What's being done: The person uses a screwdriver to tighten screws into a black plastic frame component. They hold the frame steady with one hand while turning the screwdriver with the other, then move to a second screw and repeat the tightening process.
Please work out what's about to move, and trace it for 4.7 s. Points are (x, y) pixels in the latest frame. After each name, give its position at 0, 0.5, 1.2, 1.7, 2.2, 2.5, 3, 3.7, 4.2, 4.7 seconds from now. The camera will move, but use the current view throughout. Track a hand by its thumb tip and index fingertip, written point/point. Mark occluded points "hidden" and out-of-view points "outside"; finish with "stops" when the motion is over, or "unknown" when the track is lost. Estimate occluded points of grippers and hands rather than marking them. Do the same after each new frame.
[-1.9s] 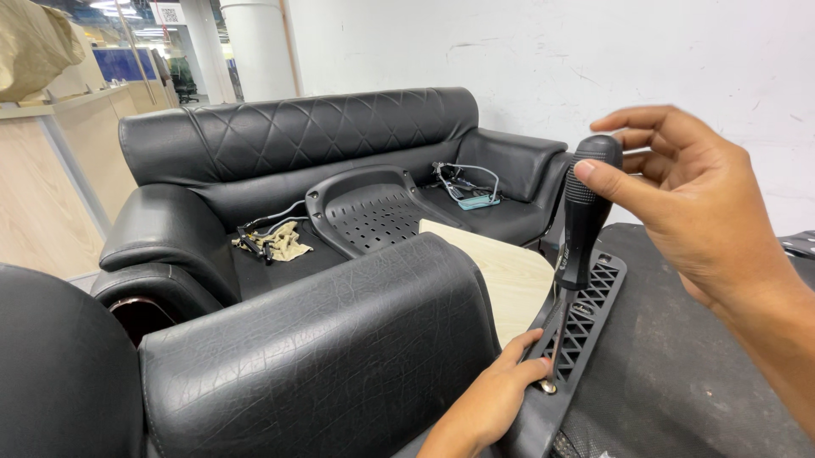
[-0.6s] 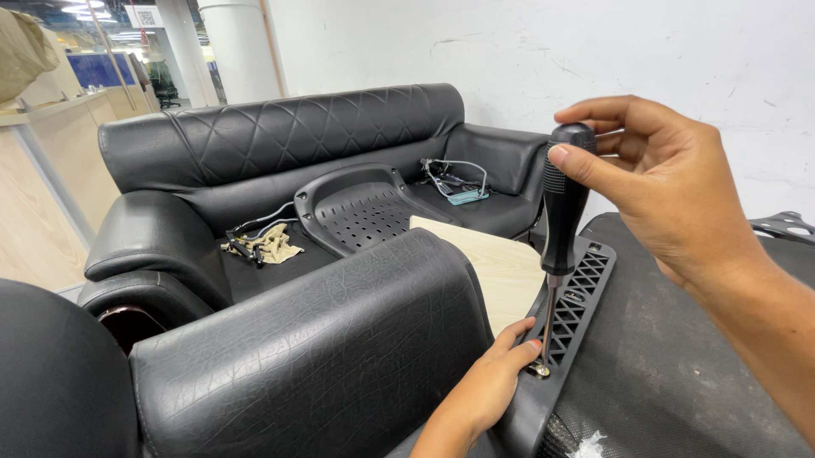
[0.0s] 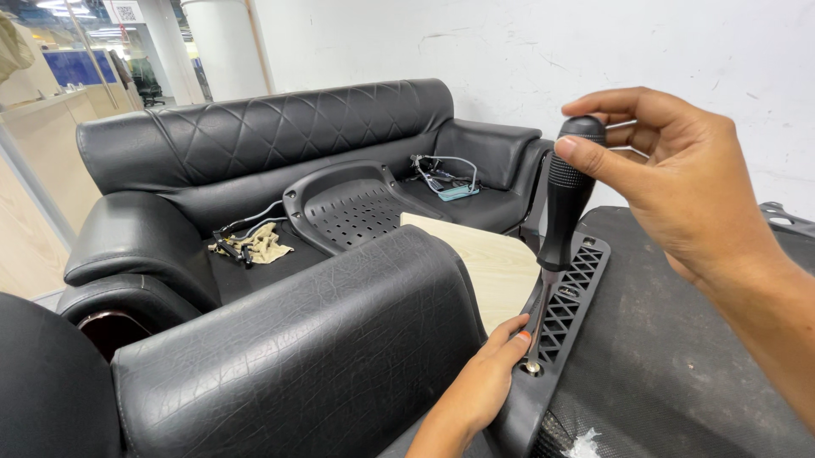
black-handled screwdriver: (559, 234) (551, 237) (560, 236) (563, 238) (592, 228) (611, 231) (627, 227) (633, 233) (629, 235) (626, 236)
small brass screw: (532, 368) (533, 367) (541, 371) (543, 378) (554, 383) (554, 386) (579, 381) (595, 381) (595, 379) (586, 373)
left hand: (520, 338)/(525, 326) (537, 340)/(531, 324) (550, 343)/(531, 328) (552, 350)/(537, 328) (564, 353)/(563, 326) (589, 323)/(569, 325) (613, 331)/(598, 323) (635, 357)/(601, 324) (628, 355)/(604, 329) (604, 327)/(603, 331)
right hand: (565, 154)/(567, 119) (542, 189)/(559, 121) (540, 203)/(570, 110) (568, 196)/(564, 127) (575, 190)/(600, 121) (610, 184)/(643, 101) (620, 172)/(645, 110) (628, 178)/(654, 113) (644, 182)/(659, 108) (616, 180)/(647, 116)

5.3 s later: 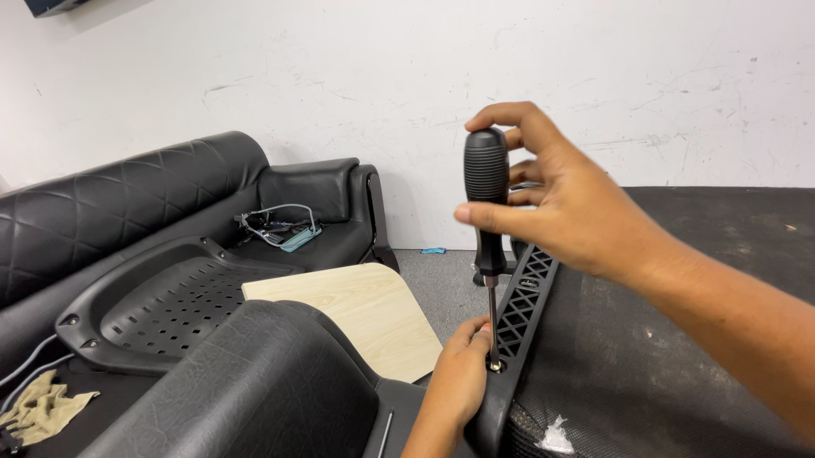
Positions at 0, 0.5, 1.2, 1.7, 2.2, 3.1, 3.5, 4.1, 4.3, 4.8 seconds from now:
left hand: (485, 325)/(494, 322) (492, 330)/(501, 322) (494, 340)/(498, 323) (496, 339)/(497, 323) (486, 341)/(496, 327) (502, 327)/(504, 325) (504, 324)/(498, 329) (501, 325)/(493, 329) (501, 324)/(496, 329) (508, 319)/(508, 325)
right hand: (463, 217)/(471, 126) (456, 240)/(444, 127) (472, 226)/(472, 118) (479, 235)/(460, 131) (487, 226)/(476, 125) (446, 257)/(450, 135) (461, 249)/(465, 118) (477, 237)/(487, 119) (467, 245)/(466, 122) (479, 243)/(467, 124)

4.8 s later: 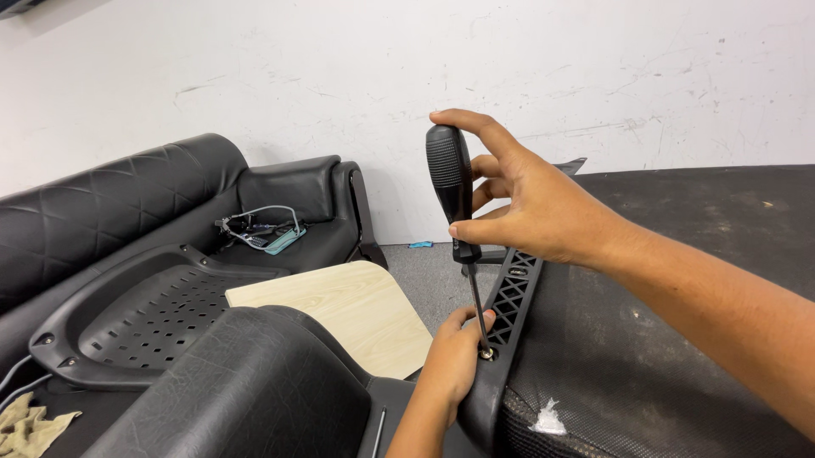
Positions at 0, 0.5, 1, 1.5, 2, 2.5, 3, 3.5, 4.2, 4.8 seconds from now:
right hand: (455, 238)/(437, 118) (460, 225)/(455, 111) (435, 239)/(435, 123) (429, 238)/(428, 127) (447, 217)/(439, 121) (456, 201)/(458, 112) (447, 205)/(458, 118) (444, 199)/(444, 135) (430, 207)/(422, 144) (443, 224)/(432, 130)

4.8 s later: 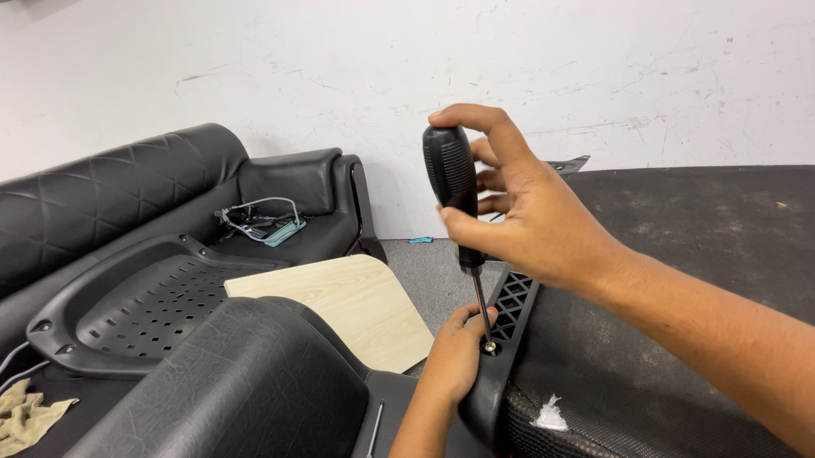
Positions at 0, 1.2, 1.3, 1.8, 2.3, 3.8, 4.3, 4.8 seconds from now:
right hand: (445, 219)/(436, 122) (459, 204)/(459, 105) (464, 208)/(458, 112) (453, 210)/(451, 108) (444, 234)/(439, 115) (460, 223)/(462, 106) (452, 236)/(447, 104) (435, 243)/(449, 110)

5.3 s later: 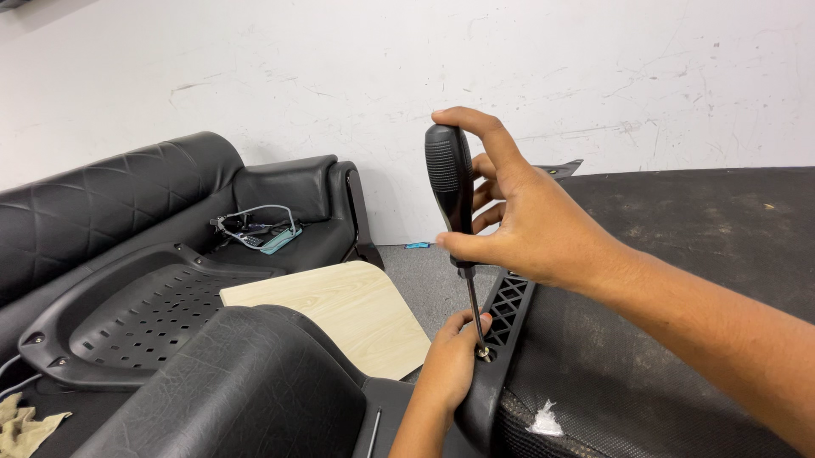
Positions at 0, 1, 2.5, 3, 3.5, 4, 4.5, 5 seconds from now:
black-handled screwdriver: (461, 234) (467, 233) (460, 237) (460, 241) (507, 196) (528, 253) (577, 303) (585, 315)
left hand: (485, 315)/(488, 318) (484, 315)/(486, 318) (484, 315)/(488, 321) (481, 317)/(486, 321) (476, 349)/(481, 333) (490, 353)/(481, 349) (485, 363)/(491, 343) (496, 352)/(474, 348)
right hand: (444, 244)/(445, 115) (437, 234)/(454, 109) (429, 252)/(434, 113) (443, 253)/(428, 122) (487, 185)/(491, 71) (504, 249)/(468, 169) (539, 310)/(475, 251) (547, 329)/(477, 274)

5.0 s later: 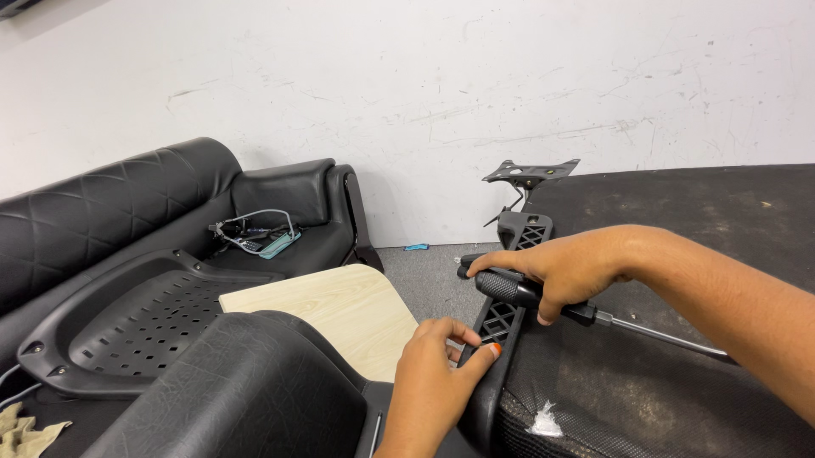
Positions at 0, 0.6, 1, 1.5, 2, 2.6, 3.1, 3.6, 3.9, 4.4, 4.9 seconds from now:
black-handled screwdriver: (583, 314) (587, 324) (585, 324) (579, 313) (580, 313) (580, 311) (580, 313) (579, 311) (547, 274) (488, 221) (476, 224)
left hand: (496, 352)/(474, 348) (494, 352)/(475, 351) (489, 361)/(493, 338) (494, 347)/(468, 353) (488, 356)/(482, 344) (482, 359)/(486, 344) (492, 356)/(473, 348) (491, 353)/(474, 351) (466, 328)/(473, 330) (472, 323)/(480, 314) (478, 330)/(480, 321)
right hand: (546, 328)/(476, 274) (552, 341)/(482, 287) (547, 336)/(478, 281) (534, 323)/(476, 272) (529, 324)/(477, 272) (530, 324)/(477, 272) (535, 323)/(476, 276) (531, 324)/(476, 275) (494, 272)/(462, 207) (465, 200)/(497, 97) (460, 215)/(476, 94)

